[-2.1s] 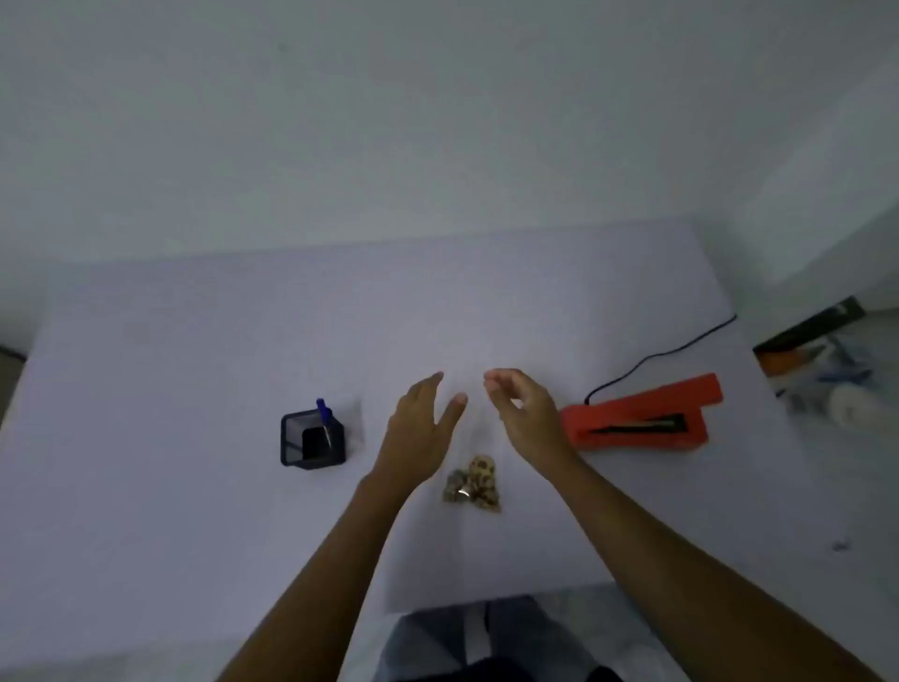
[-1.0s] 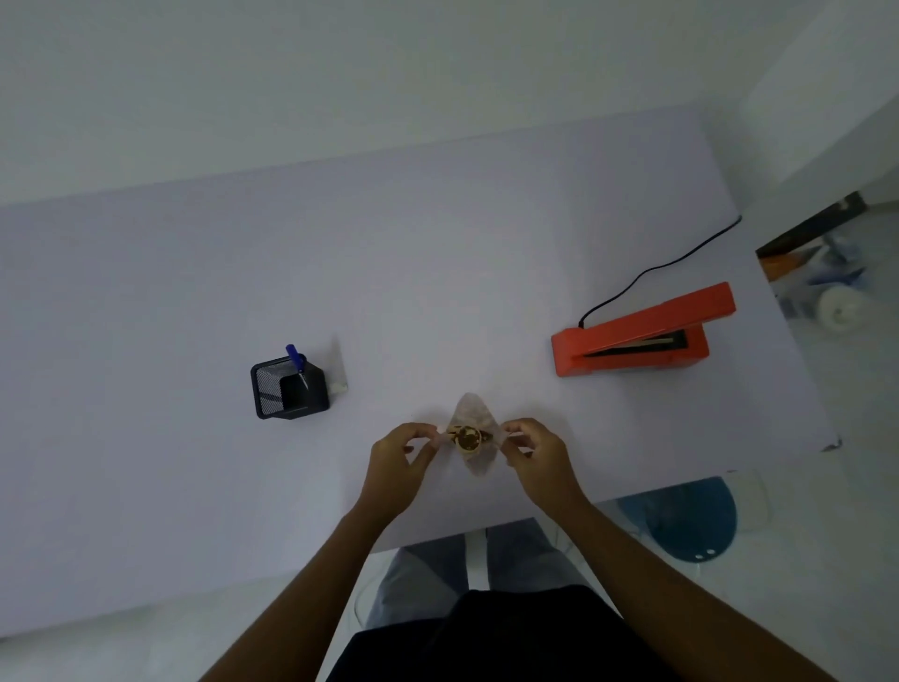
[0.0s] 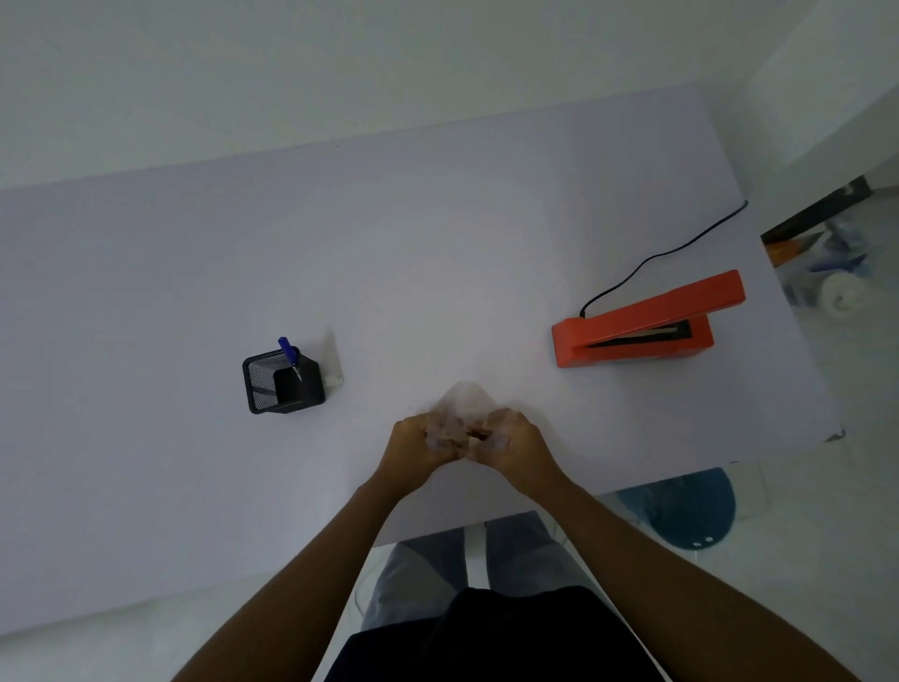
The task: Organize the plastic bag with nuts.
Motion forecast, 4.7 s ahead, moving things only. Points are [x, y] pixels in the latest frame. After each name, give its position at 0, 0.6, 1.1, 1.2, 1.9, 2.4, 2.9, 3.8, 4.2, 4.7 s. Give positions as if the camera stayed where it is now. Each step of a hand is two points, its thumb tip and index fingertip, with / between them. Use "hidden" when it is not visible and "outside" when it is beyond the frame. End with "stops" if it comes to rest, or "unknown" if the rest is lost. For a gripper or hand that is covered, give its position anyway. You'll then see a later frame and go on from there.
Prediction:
clear plastic bag of nuts: [466, 422] [473, 415] [464, 407] [465, 407] [476, 428] [473, 431] [472, 435] [478, 424] stops
left hand: [462, 437]/[461, 436] [467, 434]/[469, 430] [452, 428]/[462, 424] [452, 430]/[463, 426] [449, 446]/[453, 446] [453, 440]/[432, 465] [450, 437]/[426, 443] [514, 481]/[485, 445] [523, 485]/[480, 438] [536, 492]/[495, 430]
right hand: [469, 452]/[474, 437] [477, 439]/[479, 422] [487, 434]/[484, 427] [489, 435]/[487, 430] [502, 454]/[500, 450] [490, 451]/[502, 463] [487, 447]/[517, 463] [530, 421]/[529, 442] [507, 402]/[492, 416] [493, 390]/[475, 401]

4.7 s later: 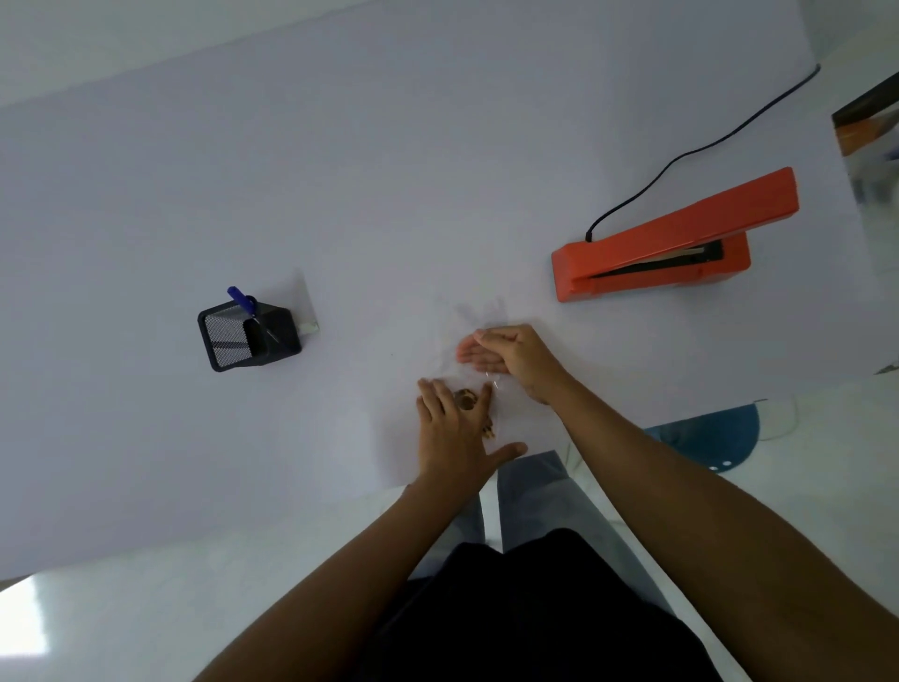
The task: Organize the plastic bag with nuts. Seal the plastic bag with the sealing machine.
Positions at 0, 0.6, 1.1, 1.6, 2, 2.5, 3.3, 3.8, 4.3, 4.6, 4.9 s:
clear plastic bag of nuts: [471, 374] [469, 365] [470, 361] [466, 366] [467, 364] [467, 379] [467, 364] [461, 360] [479, 374] [550, 368] [667, 333]
left hand: [527, 443]/[484, 377] [533, 445]/[484, 379] [537, 448]/[486, 379] [531, 456]/[494, 380] [533, 454]/[495, 380] [537, 455]/[495, 380] [536, 460]/[493, 383] [527, 457]/[492, 382] [474, 385]/[430, 331] [540, 349]/[546, 354] [647, 339]/[655, 329]
right hand: [480, 334]/[462, 346] [480, 289]/[461, 303] [467, 268]/[451, 284] [493, 326]/[473, 339] [499, 297]/[482, 307] [472, 338]/[454, 355] [469, 246]/[454, 265] [476, 347]/[498, 324] [499, 356]/[501, 348] [579, 362]/[578, 356] [683, 355]/[684, 345]

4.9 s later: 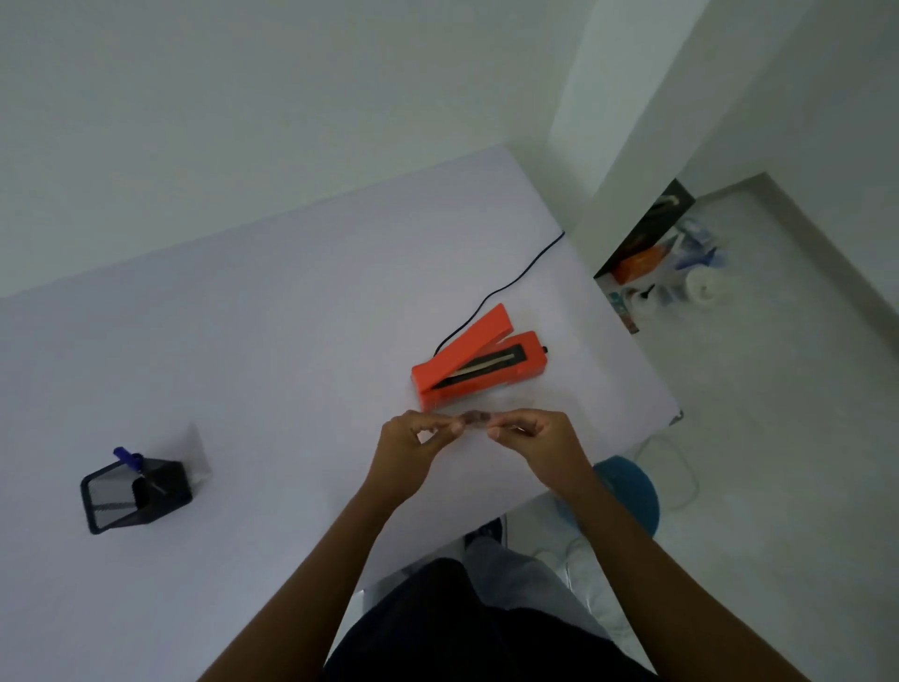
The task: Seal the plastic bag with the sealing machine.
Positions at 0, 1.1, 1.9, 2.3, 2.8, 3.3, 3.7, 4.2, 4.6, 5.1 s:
clear plastic bag of nuts: [475, 419] [492, 403] [494, 400] stops
left hand: [459, 426]/[466, 417] [466, 388]/[475, 395] [463, 383]/[469, 377] [457, 382]/[466, 386] stops
right hand: [493, 434]/[491, 426] [509, 388]/[515, 406] [506, 377]/[505, 384] [505, 375]/[506, 385] [509, 373]/[508, 385] [509, 373]/[507, 386] [508, 372]/[508, 386] [508, 373]/[507, 386] [509, 369]/[510, 388] [529, 306]/[528, 326]

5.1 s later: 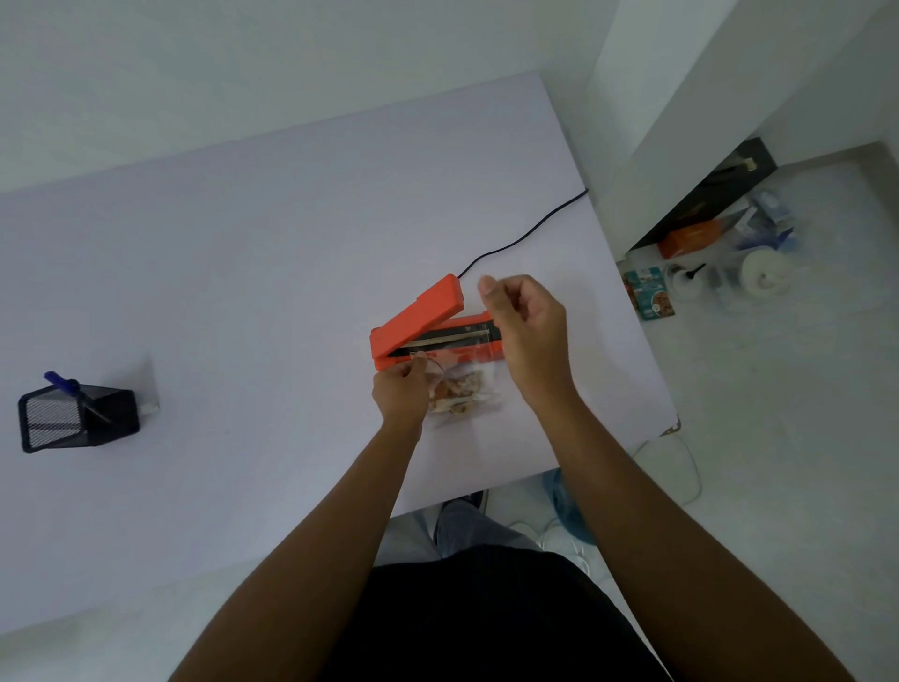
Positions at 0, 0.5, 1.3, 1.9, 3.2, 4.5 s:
right hand: [486, 282]/[487, 305] [497, 287]/[503, 302] [518, 309]/[520, 333] [519, 314]/[517, 328] [518, 315]/[515, 326] [415, 278]/[411, 281]

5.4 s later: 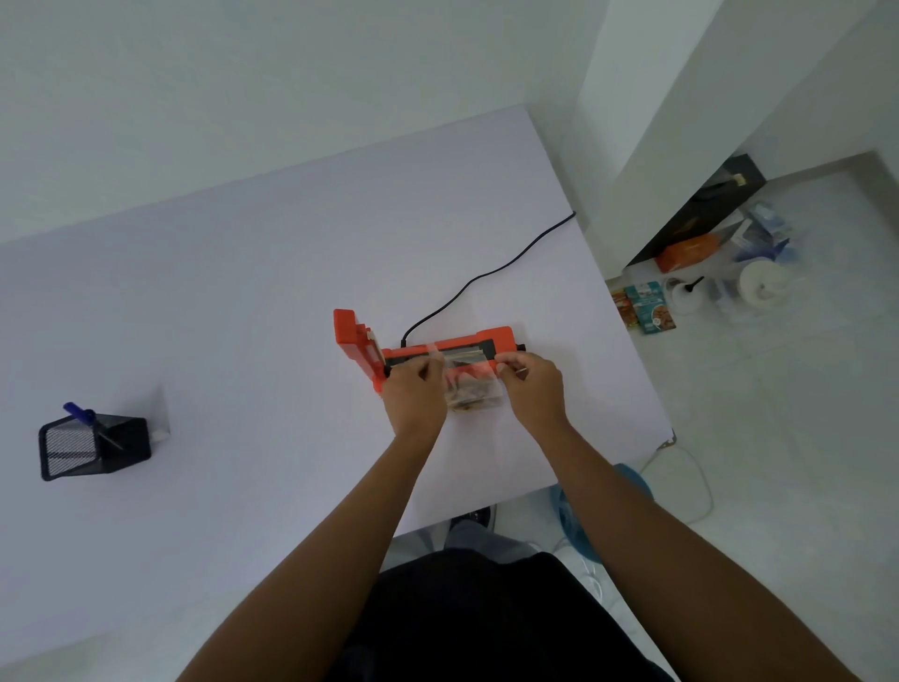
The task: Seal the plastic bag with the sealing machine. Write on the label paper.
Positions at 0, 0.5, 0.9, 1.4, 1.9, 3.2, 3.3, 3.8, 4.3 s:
clear plastic bag of nuts: [471, 381] [467, 389] [399, 437] [248, 442] [230, 438] [116, 445] stops
black mesh pen holder: [94, 446] [94, 446] [94, 446] [94, 446] [94, 446] [70, 432] [54, 420] [63, 397] [70, 390]
blue pen: [88, 422] [88, 422] [88, 422] [88, 422] [88, 422] [67, 408] [50, 396] [55, 388] [57, 384]
left hand: [436, 355]/[444, 383] [436, 349]/[450, 355] [353, 399]/[370, 405] [235, 454]/[229, 447] [216, 435]/[219, 429] [24, 446]/[25, 474] [12, 434]/[10, 464] [21, 408]/[30, 433] [30, 401]/[43, 423]
right hand: [502, 367]/[498, 357] [503, 392]/[491, 382] [419, 454]/[408, 442] [288, 438]/[283, 436] [273, 420]/[292, 408] [62, 409]/[76, 407] [59, 390]/[67, 391] [65, 381]/[66, 367] [64, 363]/[75, 354]

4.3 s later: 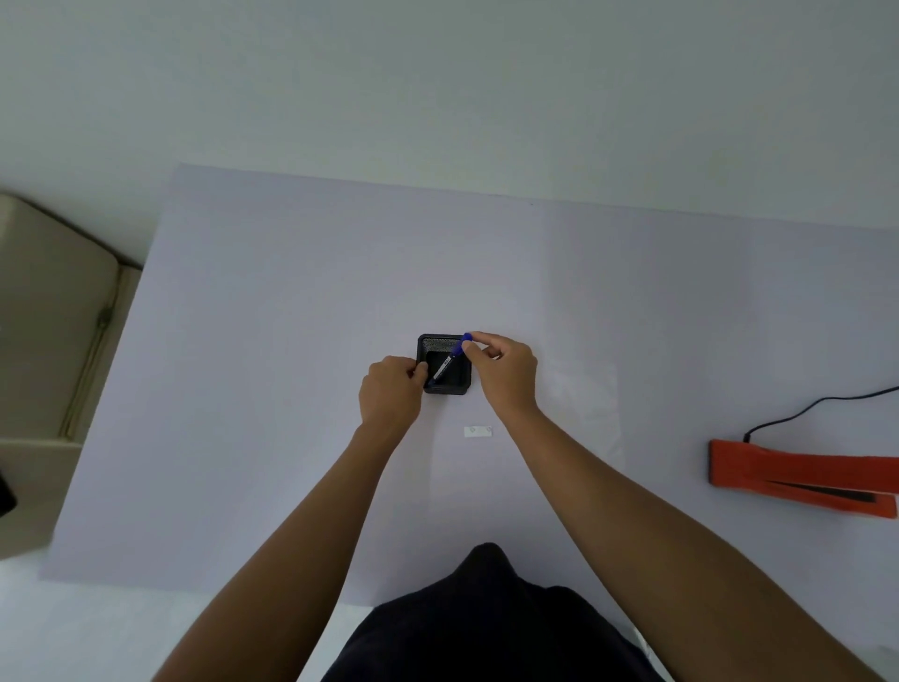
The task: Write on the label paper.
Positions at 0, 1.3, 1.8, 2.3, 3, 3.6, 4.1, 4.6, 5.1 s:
blue pen: [451, 359] [500, 356] [530, 394] [592, 387] [515, 437] [521, 423] [532, 428] [515, 426] [502, 438]
left hand: [419, 364]/[420, 389] [461, 378]/[446, 393] [501, 411]/[476, 460] [420, 424]/[413, 435] [426, 430]/[422, 422] [426, 426]/[422, 430] [462, 433]/[458, 419] [465, 440]/[460, 439] [457, 461]/[461, 453]
right hand: [470, 343]/[471, 335] [517, 330]/[507, 351] [514, 382]/[514, 401] [589, 366]/[573, 392] [501, 425]/[491, 447] [510, 398]/[493, 419] [507, 407]/[501, 417] [493, 407]/[490, 418] [481, 421]/[477, 441]

